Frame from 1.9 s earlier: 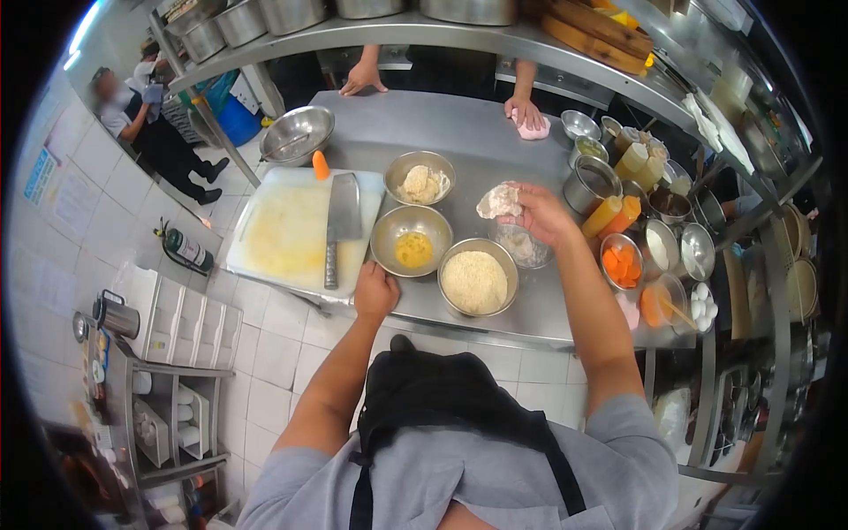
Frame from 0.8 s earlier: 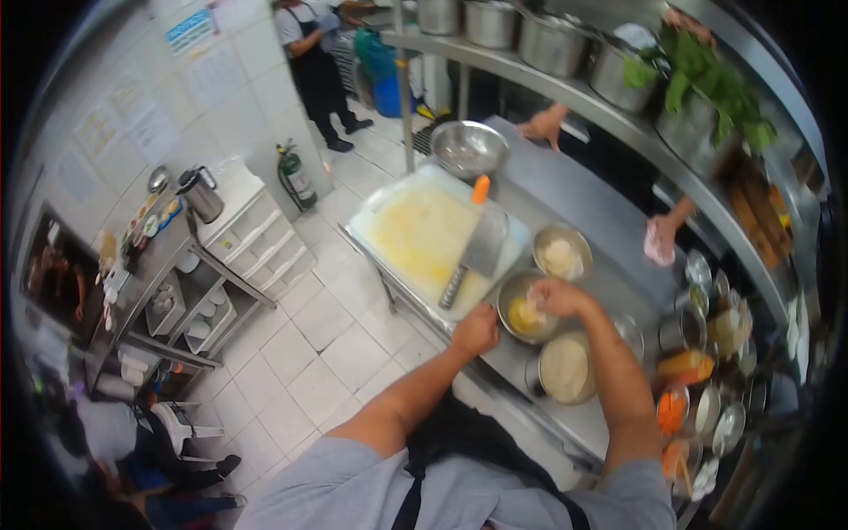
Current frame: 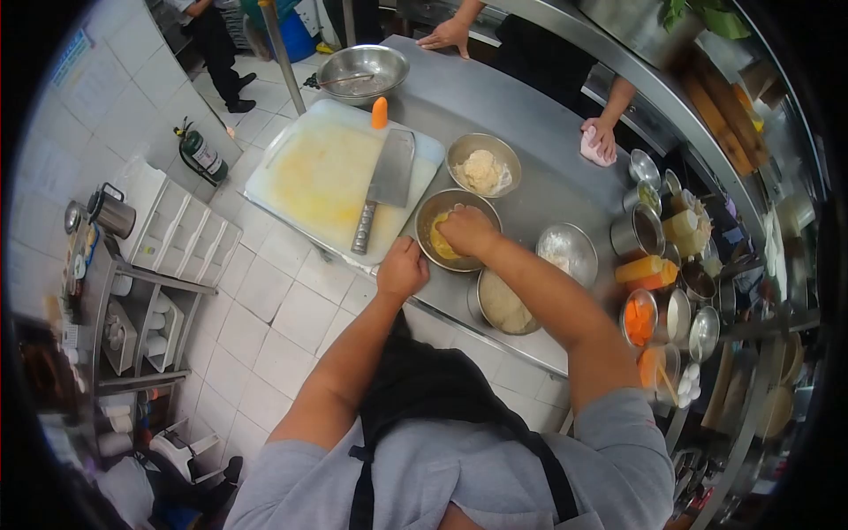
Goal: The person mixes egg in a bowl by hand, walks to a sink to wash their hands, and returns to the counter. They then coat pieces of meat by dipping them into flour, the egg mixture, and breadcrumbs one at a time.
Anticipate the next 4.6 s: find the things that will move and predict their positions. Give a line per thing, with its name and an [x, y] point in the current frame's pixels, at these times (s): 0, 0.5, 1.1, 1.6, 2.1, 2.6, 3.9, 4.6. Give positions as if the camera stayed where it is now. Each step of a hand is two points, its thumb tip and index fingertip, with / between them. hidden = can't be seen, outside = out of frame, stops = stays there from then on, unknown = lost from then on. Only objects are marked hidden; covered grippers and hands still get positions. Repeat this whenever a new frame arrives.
flour-coated piece of meat: [444, 224] [452, 225] [488, 173] [471, 223] [470, 220] [509, 151] [483, 206] [516, 208]
right hand: [454, 238]/[444, 231] [464, 223]/[452, 210] [503, 179]/[488, 163] [484, 224]/[476, 209] [484, 214]/[474, 201] [532, 151]/[519, 129] [499, 203]/[488, 187] [529, 212]/[518, 192]

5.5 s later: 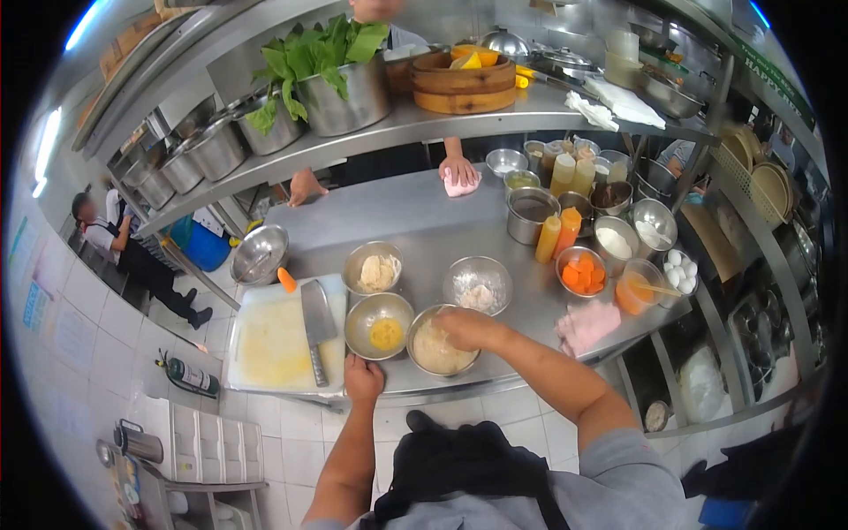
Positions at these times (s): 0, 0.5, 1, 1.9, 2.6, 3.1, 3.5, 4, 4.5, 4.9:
flour-coated piece of meat: hidden hidden [424, 346] hidden hidden [431, 351] [431, 343] [431, 335] [427, 324] hidden
right hand: [451, 335]/[436, 329] [433, 361]/[420, 345] [430, 346]/[420, 341] [434, 330]/[436, 333] [450, 355]/[437, 335] [440, 346]/[435, 338] [442, 335]/[430, 333] [446, 329]/[442, 329] [431, 315]/[425, 309] [437, 336]/[438, 334]

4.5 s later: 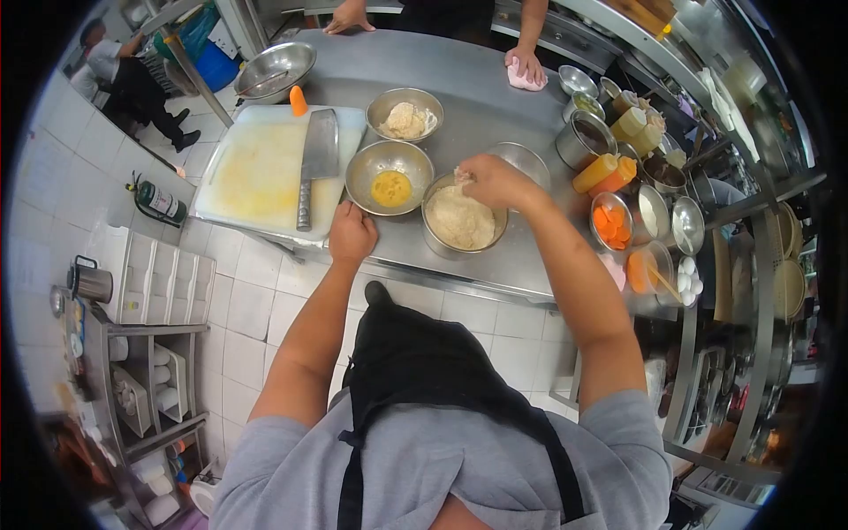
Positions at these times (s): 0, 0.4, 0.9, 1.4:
right hand: [467, 189]/[461, 179] [457, 215]/[458, 213] [455, 205]/[461, 218] [447, 211]/[450, 215]

